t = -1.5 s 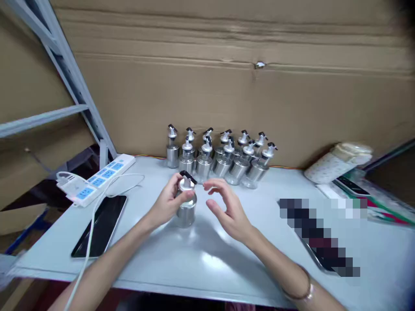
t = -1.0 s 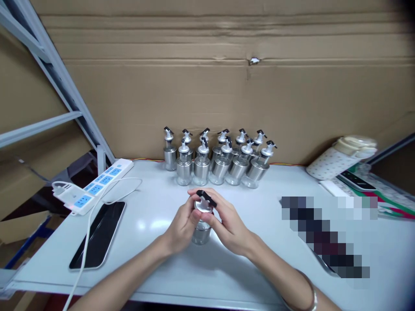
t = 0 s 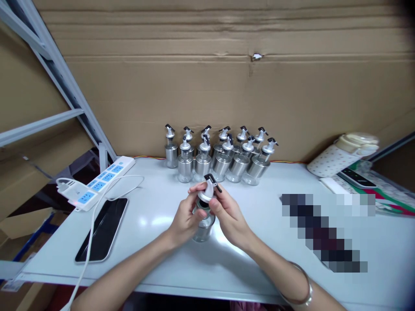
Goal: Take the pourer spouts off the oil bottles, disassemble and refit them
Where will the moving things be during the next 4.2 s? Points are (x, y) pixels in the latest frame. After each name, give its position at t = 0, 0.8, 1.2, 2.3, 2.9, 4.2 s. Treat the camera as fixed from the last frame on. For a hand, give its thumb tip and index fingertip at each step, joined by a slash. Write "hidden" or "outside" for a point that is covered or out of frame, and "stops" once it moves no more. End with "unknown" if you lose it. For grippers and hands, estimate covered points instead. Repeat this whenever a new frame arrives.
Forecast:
steel-sleeved glass oil bottle: (203, 225) (169, 167) stops
silver pourer spout: (207, 192) (227, 177) (216, 190) (199, 214) (194, 205) (195, 207)
black spout lever: (213, 181) (232, 170) (221, 183) (214, 199) (221, 192) (220, 193)
black round spout stopper: (204, 203) (223, 185) (215, 194) (193, 221) (190, 212) (190, 212)
tiny black spout cap: hidden hidden hidden (201, 202) (195, 195) (228, 202)
left hand: (204, 212)/(211, 193) (168, 145)/(170, 146) (184, 186)/(178, 169) (206, 220)/(200, 219) (201, 212)/(196, 208) (202, 214)/(196, 212)
right hand: (209, 197)/(195, 191) (226, 177)/(222, 176) (205, 201)/(215, 197) (218, 192)/(212, 202) (223, 184)/(221, 188) (230, 202)/(228, 205)

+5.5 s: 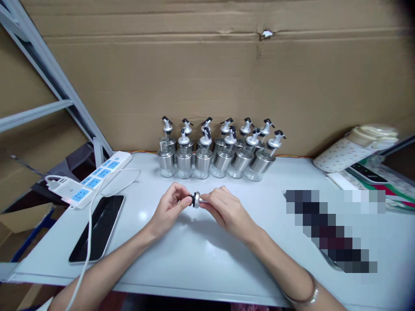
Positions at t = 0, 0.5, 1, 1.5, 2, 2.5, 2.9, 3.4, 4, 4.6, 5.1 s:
steel-sleeved glass oil bottle: (184, 162) (184, 162) (184, 162) (184, 162) (184, 162) (184, 162) (182, 162) (191, 159) (210, 223) (212, 227) (213, 224)
silver pourer spout: (198, 200) (205, 195) (202, 201) (187, 212) (197, 208) (187, 210) stops
silver pourer spout: (184, 138) (184, 138) (184, 138) (184, 138) (184, 138) (184, 138) (184, 139) (212, 127) (223, 203) (223, 203) (231, 195)
black spout lever: (183, 131) (183, 131) (183, 131) (183, 131) (183, 131) (183, 131) (183, 131) (222, 115) (227, 193) (224, 190) (235, 183)
black round spout stopper: (193, 200) (190, 194) (182, 191) stops
left hand: (193, 197)/(190, 197) (184, 191)/(170, 191) (182, 190)/(186, 185) (175, 185)/(179, 178) (193, 212)/(199, 204) (180, 216)/(183, 221) (179, 209)/(177, 217) (171, 188)/(174, 181) (223, 244)/(216, 204) (224, 249)/(213, 216) (224, 247)/(213, 210)
right hand: (202, 205)/(200, 208) (211, 188)/(213, 199) (204, 200)/(204, 201) (193, 212)/(192, 210) (235, 207)/(229, 210) (224, 194)/(223, 198) (181, 148)/(187, 133) (203, 137)/(206, 126) (223, 213)/(211, 199) (223, 212)/(212, 203) (246, 201)/(222, 199)

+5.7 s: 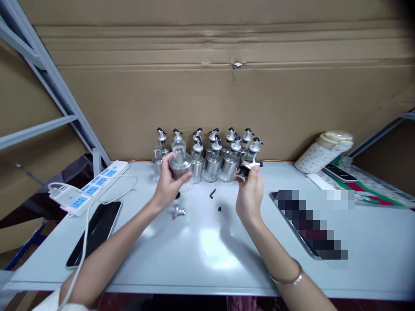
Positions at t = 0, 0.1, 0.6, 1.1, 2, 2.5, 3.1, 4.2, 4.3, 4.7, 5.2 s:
silver pourer spout: (250, 166) (247, 166) (240, 166) (233, 165) (198, 192) (197, 199) (200, 208) stops
black spout lever: (257, 164) (254, 163) (245, 160) (229, 168) (200, 183) (202, 192) (206, 197) (218, 194) stops
black round spout stopper: (243, 172) (240, 172) (234, 172) (228, 172) hidden hidden (195, 212) (191, 211) stops
left hand: (191, 175)/(176, 156) (188, 162)/(175, 149) (186, 169)/(177, 155) (182, 170)/(172, 149) (200, 202)/(198, 191) (200, 207)/(193, 199) (204, 214)/(203, 209) (198, 212)/(197, 206) stops
right hand: (257, 167)/(242, 170) (252, 167)/(239, 169) (244, 166)/(231, 166) (235, 166)/(227, 170) (200, 194)/(200, 191) (197, 198)/(195, 191) (198, 200)/(209, 203) (220, 188)/(214, 191) (220, 189)/(212, 193) (227, 193)/(212, 196) (227, 193)/(214, 194)

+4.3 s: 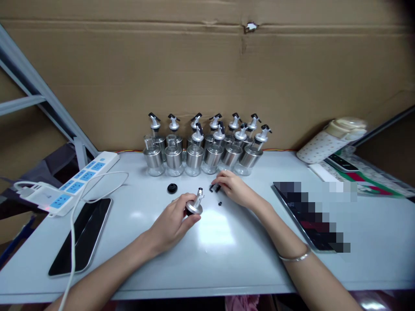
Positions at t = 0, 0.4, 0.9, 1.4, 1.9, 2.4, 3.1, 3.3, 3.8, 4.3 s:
silver pourer spout: (196, 203) (196, 204) (197, 204) (196, 202) (200, 207) (188, 193) (185, 190) (198, 200) (200, 201) (199, 198)
black round spout stopper: (190, 211) (190, 211) (191, 212) (190, 209) (194, 210) (182, 199) (180, 196) (190, 203) (190, 199) (193, 197)
tiny black spout cap: (200, 189) (200, 189) (201, 190) (200, 188) (207, 198) (224, 182) (222, 202) hidden hidden hidden
left hand: (199, 213)/(197, 203) (199, 213)/(197, 203) (199, 213)/(198, 204) (200, 210)/(198, 202) (202, 215)/(203, 210) (191, 200)/(188, 192) (188, 196)/(186, 187) (196, 207)/(199, 196) (190, 199)/(182, 198) (190, 201)/(189, 210)
right hand: (220, 182)/(211, 185) (227, 186)/(212, 189) (227, 186)/(214, 187) (218, 182)/(215, 185) (206, 193)/(209, 206) (227, 178)/(226, 185) (225, 200)/(222, 204) (215, 199)/(214, 195) (203, 206)/(205, 209) (201, 192)/(213, 206)

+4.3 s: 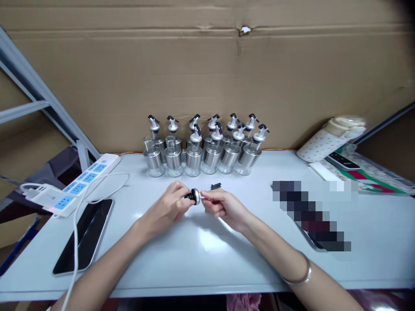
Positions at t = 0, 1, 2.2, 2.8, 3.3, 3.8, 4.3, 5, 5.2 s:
steel-sleeved glass oil bottle: (193, 159) (193, 159) (193, 159) (193, 159) (191, 160) (204, 206) (209, 225) (210, 234) (207, 228)
silver pourer spout: (197, 197) (199, 198) (189, 214) (187, 219) stops
silver pourer spout: (196, 136) (196, 136) (196, 136) (196, 136) (197, 137) (221, 173) (220, 178) (222, 168) (228, 166)
black spout lever: (198, 129) (198, 129) (198, 129) (198, 129) (200, 129) (232, 162) (226, 165) (224, 160) (233, 159)
black round spout stopper: (191, 196) (191, 198) (165, 186) stops
left hand: (189, 200)/(188, 209) (190, 200)/(191, 201) (164, 186)/(167, 181) (162, 178)/(148, 194) (176, 189)/(167, 205) (215, 230)/(198, 182) (219, 247)/(208, 197) (214, 256)/(214, 203) (210, 249)/(212, 202)
right hand: (199, 192)/(211, 206) (204, 192)/(211, 211) (196, 211)/(187, 210) (211, 157)/(205, 153) (192, 138)/(195, 134) (222, 183)/(211, 170) (227, 182)/(212, 174) (234, 164)/(212, 172) (248, 154)/(226, 163)

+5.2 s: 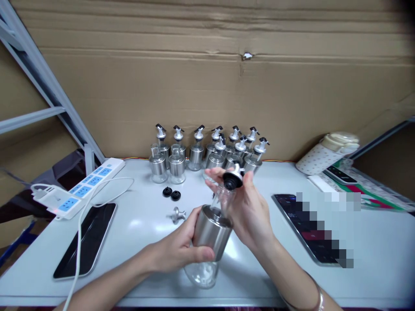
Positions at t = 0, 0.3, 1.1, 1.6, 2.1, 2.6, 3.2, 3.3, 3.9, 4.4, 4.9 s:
steel-sleeved glass oil bottle: (211, 235) (205, 225) (197, 170) stops
silver pourer spout: (233, 175) (244, 185) (203, 155) (208, 177) (198, 208) (195, 210) (188, 196) (188, 196) (197, 206) stops
black spout lever: (239, 169) (246, 176) (203, 151) (209, 176) (201, 200) (221, 184) (222, 201) (222, 201) hidden hidden hidden
tiny black spout cap: hidden hidden hidden hidden hidden (197, 196) (190, 185) (189, 185) (206, 200) (216, 194) (225, 205)
left hand: (216, 255)/(216, 210) (210, 242)/(207, 201) (172, 188)/(171, 180) (191, 203)/(191, 189) (204, 221)/(195, 221) (203, 218)/(198, 218) (193, 202)/(191, 195) (192, 202)/(191, 192) (195, 203)/(202, 209) (196, 207)/(198, 202) (196, 208)/(197, 206)
right hand: (252, 165)/(231, 173) (218, 189)/(226, 185) (195, 156)/(197, 156) (205, 177)/(201, 179) (201, 214)/(194, 191) (228, 178)/(233, 193) (226, 191)/(230, 204) (227, 193)/(231, 203) (207, 194)/(204, 203) (214, 188)/(220, 203) (224, 201)/(226, 208)

